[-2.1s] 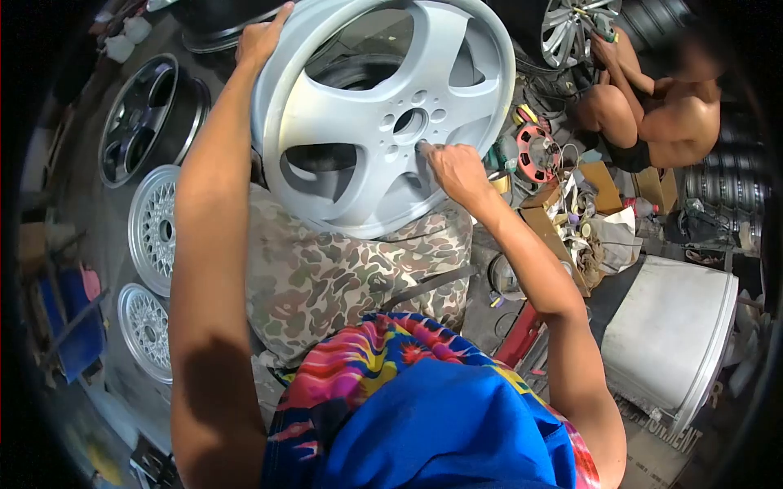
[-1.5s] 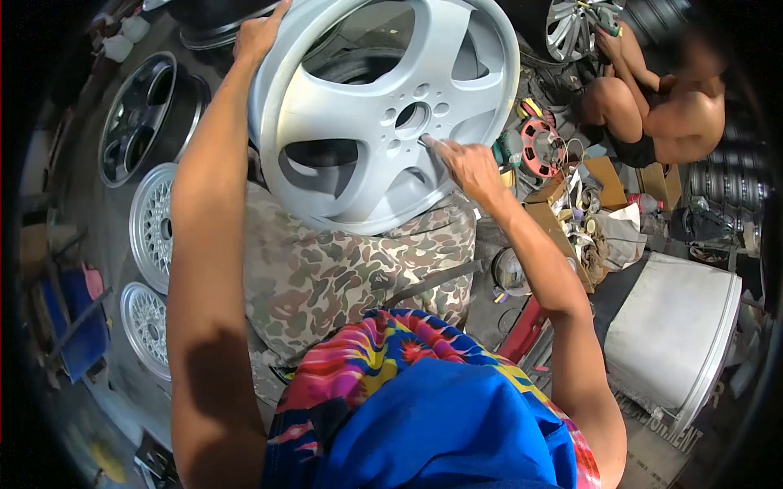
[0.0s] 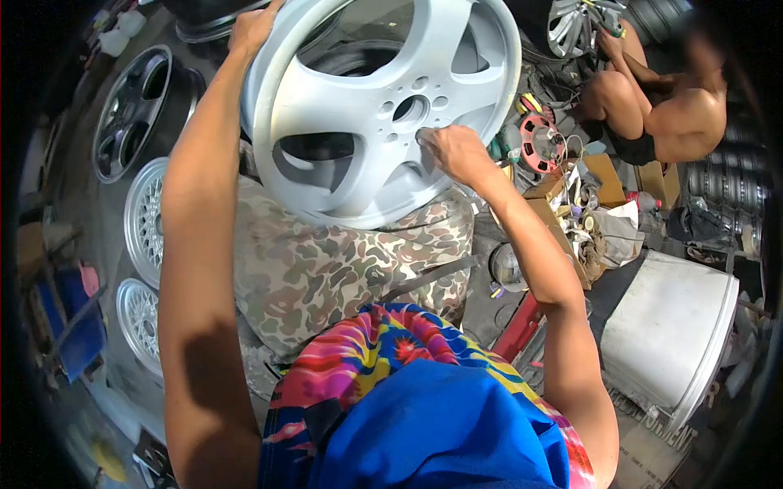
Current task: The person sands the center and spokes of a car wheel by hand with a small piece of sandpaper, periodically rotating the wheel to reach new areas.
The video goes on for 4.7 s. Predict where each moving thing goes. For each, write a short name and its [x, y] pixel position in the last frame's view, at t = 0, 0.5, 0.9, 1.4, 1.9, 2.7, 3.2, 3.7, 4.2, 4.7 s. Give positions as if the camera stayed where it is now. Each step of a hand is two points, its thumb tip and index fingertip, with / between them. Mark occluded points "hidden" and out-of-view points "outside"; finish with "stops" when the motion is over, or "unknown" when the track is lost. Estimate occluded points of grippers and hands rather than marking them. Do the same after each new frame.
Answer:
small rolled piece of sandpaper: [421, 134] [421, 136] [396, 148] [393, 141] [390, 141] [409, 150] [390, 145] [391, 145] [397, 148] [386, 109]
right hand: [431, 143]/[427, 134] [428, 138]/[430, 137] [410, 155]/[405, 148] [410, 164]/[395, 136] [404, 152]/[398, 144] [417, 156]/[409, 162] [397, 151]/[393, 143] [402, 135]/[390, 151] [398, 150]/[391, 152] [407, 131]/[398, 117]

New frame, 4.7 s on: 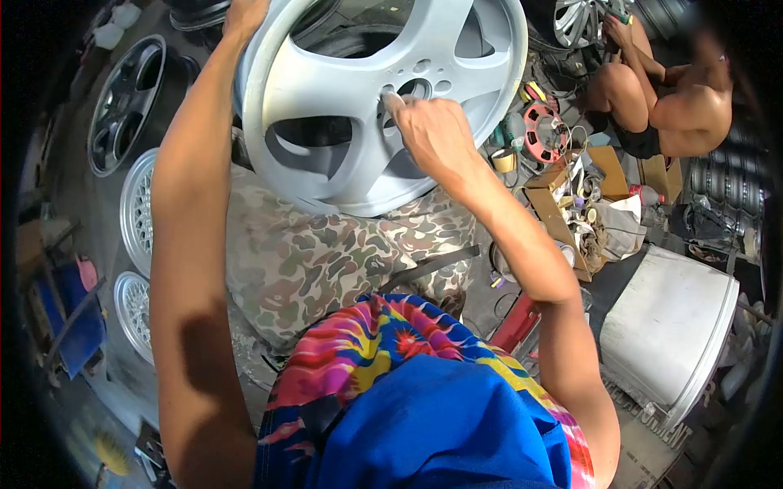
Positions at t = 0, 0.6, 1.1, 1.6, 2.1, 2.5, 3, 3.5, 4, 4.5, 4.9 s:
small rolled piece of sandpaper: [388, 94] [392, 96] [437, 88] [422, 77] [430, 82] [429, 78] [431, 79] [428, 77] [428, 84] [463, 135] [461, 131]
left hand: outside/[267, 8] outside/[266, 9] outside/[263, 11] outside/[266, 14] outside/[261, 12] outside/[272, 8] outside/[272, 4] outside/[271, 4] outside/[268, 11] outside/[258, 26] [249, 33]/[259, 60]
right hand: [409, 117]/[400, 102] [410, 111]/[405, 100] [448, 94]/[444, 88] [426, 80]/[417, 85] [433, 91]/[428, 74] [433, 89]/[432, 81] [450, 85]/[446, 80] [438, 85]/[437, 81] [434, 95]/[439, 92] [467, 127]/[461, 132] [461, 120]/[453, 120]

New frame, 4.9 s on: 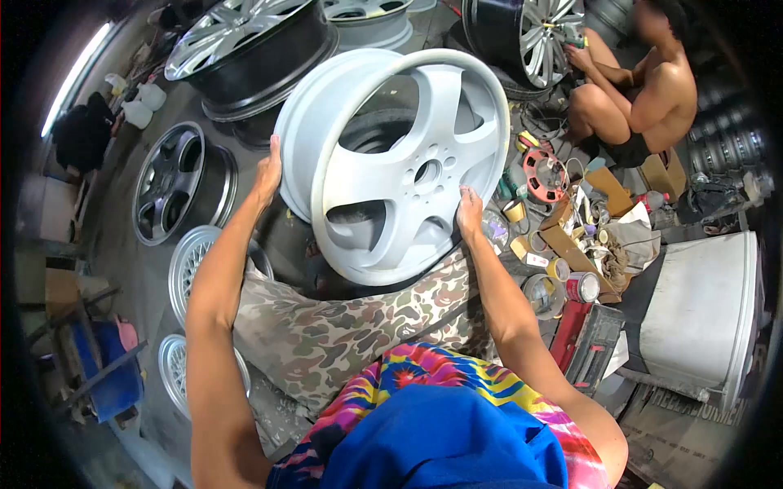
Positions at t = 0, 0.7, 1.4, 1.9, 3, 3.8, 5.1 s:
light grey five-spoke car wheel: [410, 167] [409, 173] [409, 164] [400, 159] [393, 166] [398, 164] [400, 163]
small rolled piece of sandpaper: [465, 192] [442, 224] [444, 180] [434, 170] [434, 173] [436, 171] [456, 169]
left hand: [276, 130]/[287, 152] [314, 57]/[310, 70] [380, 61]/[362, 58] [367, 59]/[354, 57] stops
right hand: [463, 182]/[457, 184] [438, 216]/[428, 215] [454, 189]/[447, 175] [444, 179]/[442, 176] [440, 176]/[438, 170] [437, 167]/[430, 173] [465, 165]/[456, 176]

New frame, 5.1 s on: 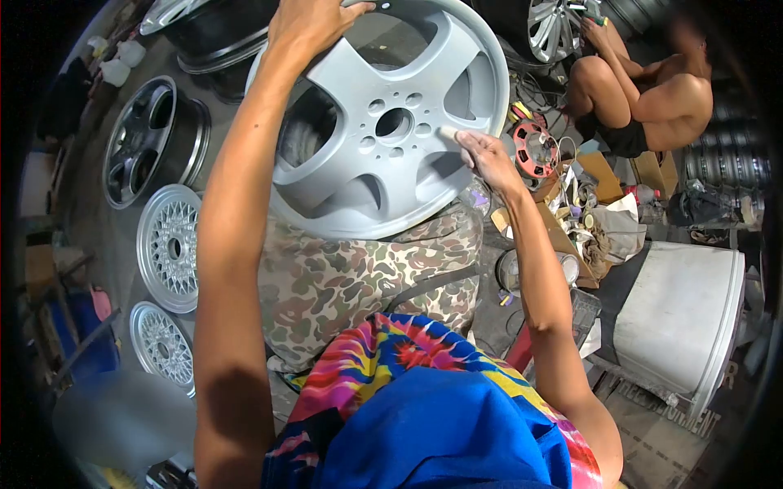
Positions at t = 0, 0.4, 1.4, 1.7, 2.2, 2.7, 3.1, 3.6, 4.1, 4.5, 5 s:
small rolled piece of sandpaper: [448, 132] [421, 130] [405, 146] [441, 142] [419, 122] [421, 122] [421, 123] [419, 127] [412, 99] stops
right hand: [459, 129]/[447, 139] [423, 136]/[423, 133] [425, 141]/[412, 140] [447, 148]/[443, 142] [447, 135]/[425, 112] [449, 127]/[422, 114] [448, 135]/[421, 118] [419, 125]/[416, 136] [424, 119]/[413, 96] [405, 105]/[406, 89] [414, 101]/[418, 101]

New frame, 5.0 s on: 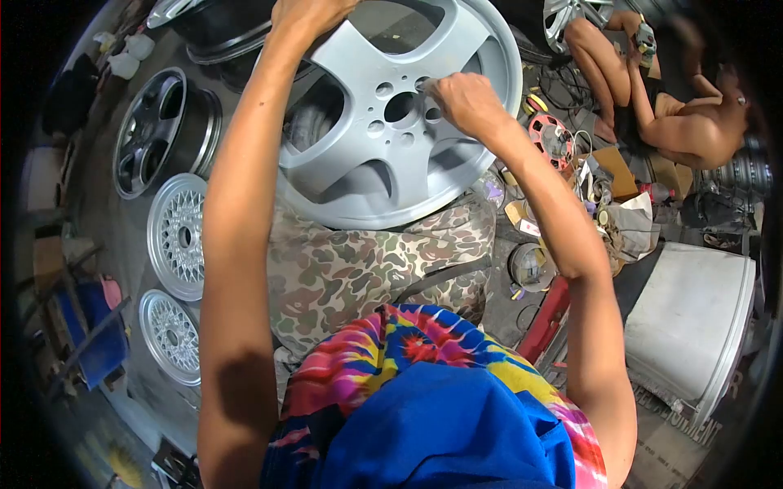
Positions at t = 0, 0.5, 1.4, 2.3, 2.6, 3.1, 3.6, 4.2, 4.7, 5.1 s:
light grey five-spoke car wheel: [398, 105] [397, 103] [445, 133] [398, 113] [395, 112] [463, 123] [407, 110] stops
small rolled piece of sandpaper: [423, 86] [469, 153] [479, 253] hidden hidden hidden hidden hidden hidden hidden
small folded piece of sandpaper: hidden hidden [479, 234] [483, 209] [482, 232] [510, 156] [439, 80] [474, 43] [485, 40] [487, 37]
left hand: outside outside [391, 29]/[386, 11] [368, 230]/[351, 206] [385, 232]/[369, 214] [443, 26]/[449, 5] [386, 21]/[405, 1] [383, 19]/outside [390, 20]/outside [385, 18]/outside
right hand: [427, 89]/[431, 90] [479, 151]/[467, 149] [483, 249]/[480, 252] [482, 209]/[484, 208] [477, 229]/[479, 230] [506, 157]/[503, 147] [432, 103]/[427, 81] [476, 71]/[462, 51] [499, 65]/[478, 48] [498, 58]/[480, 41]

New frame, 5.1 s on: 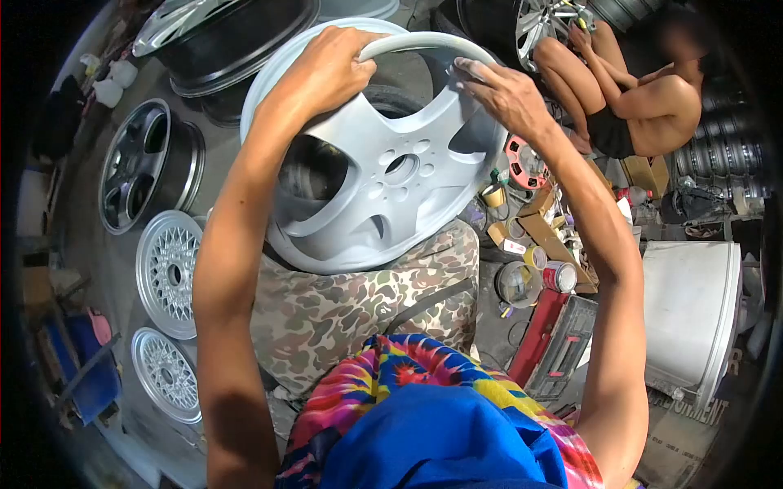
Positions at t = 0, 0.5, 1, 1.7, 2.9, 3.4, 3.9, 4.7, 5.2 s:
small folded piece of sandpaper: [465, 68] [465, 89] [455, 72] [452, 70] [466, 76] [461, 79] [452, 66] [436, 109] [458, 73]
left hand: [367, 57]/[387, 34] [369, 56]/[389, 33] [366, 63]/[381, 41] [363, 63]/[369, 47] [361, 64]/[376, 50] [367, 61]/[392, 41] [379, 55]/[399, 39] [374, 62]/[381, 49] [382, 60]/[389, 44]
right hand: [477, 89]/[459, 74] [473, 106]/[454, 84] [484, 81]/[463, 60] [466, 83]/[475, 84] [486, 102]/[467, 67] [486, 102]/[466, 68] [479, 81]/[453, 53] [449, 126]/[429, 104] [466, 97]/[449, 72]

